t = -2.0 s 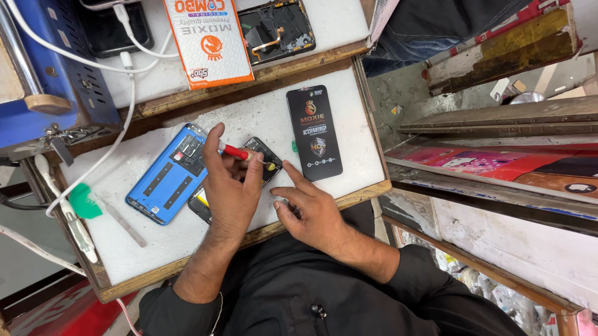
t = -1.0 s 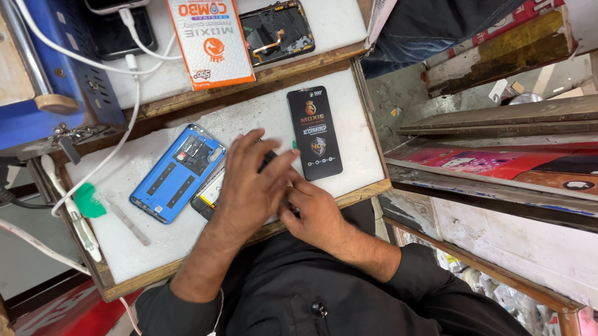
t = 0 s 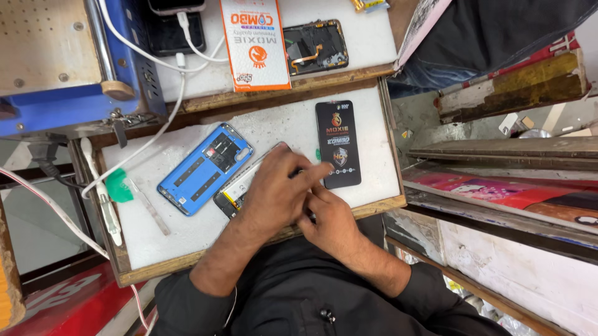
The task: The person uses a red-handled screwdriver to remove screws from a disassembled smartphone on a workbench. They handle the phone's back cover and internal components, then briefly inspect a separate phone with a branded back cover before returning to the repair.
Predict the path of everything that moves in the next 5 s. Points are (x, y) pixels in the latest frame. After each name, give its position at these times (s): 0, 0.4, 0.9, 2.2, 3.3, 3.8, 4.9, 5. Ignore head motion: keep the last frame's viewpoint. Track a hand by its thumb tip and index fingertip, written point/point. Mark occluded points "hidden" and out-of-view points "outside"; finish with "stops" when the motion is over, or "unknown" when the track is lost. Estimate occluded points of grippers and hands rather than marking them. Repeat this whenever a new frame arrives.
red-handled screwdriver: hidden hidden hidden (182, 201) (244, 199) (279, 172) (306, 163) (314, 171)
black phone with Moxie-branded screen film: (337, 144) (337, 144) (337, 144) (337, 144) (333, 132) (317, 165) (312, 167) (317, 166)
left hand: (312, 184)/(329, 167) (310, 187)/(327, 166) (308, 182)/(325, 161) (198, 202)/(153, 176) (256, 206)/(233, 171) (290, 170)/(290, 156) (309, 164)/(308, 141) (310, 173)/(314, 145)
right hand: (301, 216)/(302, 201) (303, 214)/(301, 198) (302, 211)/(299, 194) (330, 162)/(349, 121) (322, 156)/(349, 100) (340, 158)/(293, 157) (331, 145)/(298, 146) (334, 145)/(297, 141)

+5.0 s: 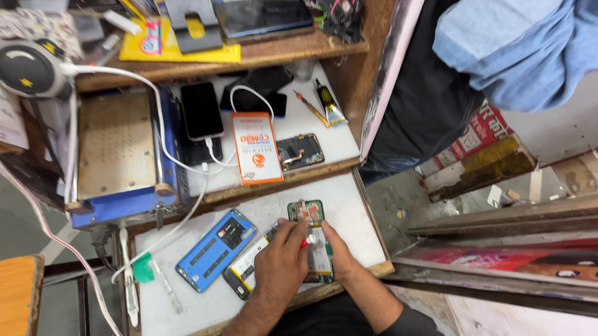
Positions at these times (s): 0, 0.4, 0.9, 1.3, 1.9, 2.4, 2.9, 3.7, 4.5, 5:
red-handled screwdriver: (305, 244) (311, 253) (314, 251) (312, 251) (319, 248) (275, 240) (280, 239) (283, 240) stops
left hand: (302, 245)/(303, 221) (310, 258)/(311, 226) (313, 255)/(311, 223) (313, 257)/(310, 223) (327, 253)/(312, 221) (296, 238)/(293, 215) (301, 240)/(300, 218) stops
right hand: (324, 221)/(293, 219) (331, 216)/(294, 213) (332, 215)/(294, 212) (331, 215)/(294, 212) (333, 213)/(299, 209) (332, 218)/(319, 202) (331, 229)/(324, 203) (331, 231)/(326, 205) stops

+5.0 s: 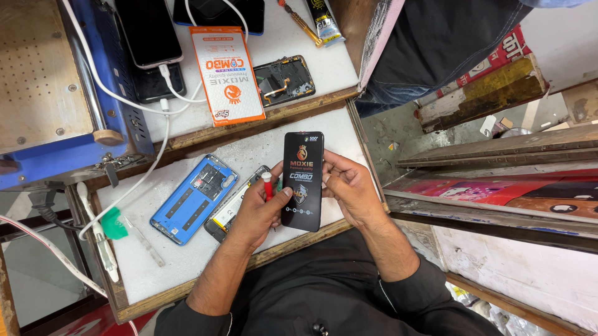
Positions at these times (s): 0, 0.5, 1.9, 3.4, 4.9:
red-handled screwdriver: (269, 189) (270, 189) (270, 191) (268, 192) (126, 238)
black phone with Moxie-branded screen film: (302, 181) (302, 182) (305, 181) (311, 173) (329, 158)
left hand: (291, 190)/(287, 163) (291, 190)/(287, 164) (293, 191)/(286, 165) (290, 189)/(280, 160) (141, 229)/(96, 221)
right hand: (325, 177)/(318, 152) (323, 177)/(318, 151) (327, 175)/(316, 150) (327, 171)/(330, 135) (275, 219)/(265, 214)

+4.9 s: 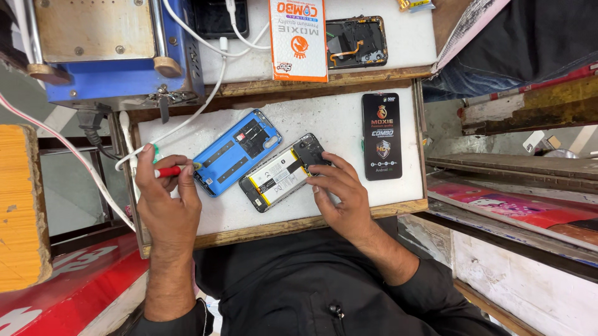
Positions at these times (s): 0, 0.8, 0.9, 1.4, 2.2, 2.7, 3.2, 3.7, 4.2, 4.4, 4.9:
red-handled screwdriver: (173, 172) (266, 147) (269, 148) (272, 148) (274, 146) hidden hidden hidden hidden hidden (154, 180)
left hand: (186, 167)/(149, 148) (281, 149)/(249, 119) (285, 150)/(255, 120) (285, 150)/(258, 121) (288, 149)/(260, 119) (304, 166)/(318, 154) (303, 166)/(326, 144) (306, 165)/(328, 139) (301, 161)/(326, 137) (287, 162)/(291, 137) (167, 176)/(123, 164)
right hand: (317, 187)/(309, 180) (314, 185)/(310, 165) (314, 185)/(311, 165) (312, 184)/(309, 164) (306, 186)/(308, 159) (312, 185)/(315, 157) (313, 185)/(313, 157) (329, 177)/(332, 147) (329, 177)/(333, 145) (328, 177)/(330, 147) (325, 178)/(328, 151)

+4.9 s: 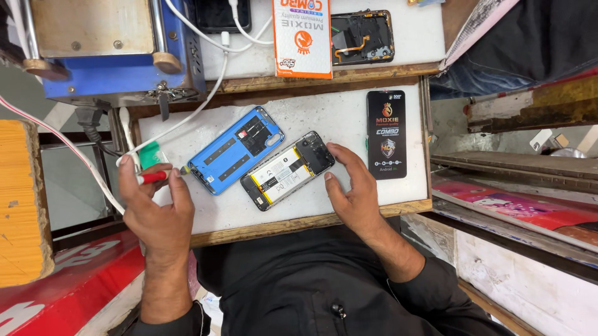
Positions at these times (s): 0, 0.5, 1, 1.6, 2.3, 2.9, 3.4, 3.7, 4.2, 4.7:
red-handled screwdriver: (159, 175) (168, 175) (301, 144) (299, 126) (300, 125) (287, 123) (292, 124) (304, 129) stops
left hand: (172, 172)/(128, 160) (187, 170)/(134, 156) (312, 145)/(289, 114) (306, 128)/(287, 99) (308, 127)/(289, 99) (298, 126)/(269, 94) (302, 127)/(277, 97) (309, 131)/(298, 105) stops
right hand: (330, 176)/(333, 148) (341, 171)/(340, 145) (348, 167)/(348, 143) (345, 171)/(348, 143) (344, 170)/(347, 142) (326, 160)/(334, 118) (324, 162)/(334, 123) (317, 164)/(334, 123) stops

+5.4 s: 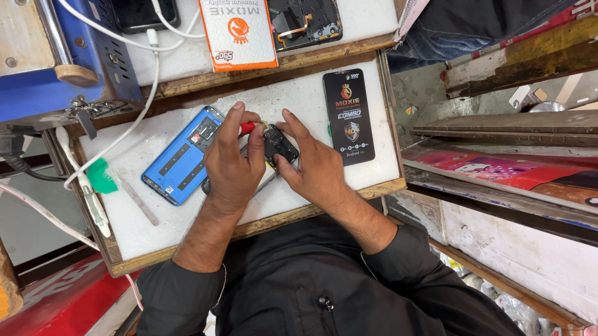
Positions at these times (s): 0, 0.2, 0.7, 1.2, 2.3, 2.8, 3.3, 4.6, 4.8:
red-handled screwdriver: (249, 128) (251, 128) (253, 129) (253, 129) hidden hidden hidden (173, 139) (144, 153)
left hand: (262, 124)/(243, 104) (262, 125)/(242, 105) (264, 125)/(242, 106) (265, 126)/(243, 107) (273, 127)/(289, 96) (272, 128)/(287, 98) (275, 130)/(291, 98) (191, 136)/(144, 115) (160, 146)/(106, 130)
right hand: (277, 161)/(289, 113) (277, 160)/(289, 113) (277, 161)/(289, 114) (277, 161)/(289, 112) (284, 155)/(292, 124) (291, 188)/(287, 163) (288, 206)/(283, 179) (285, 203)/(284, 174) (285, 202)/(284, 173)

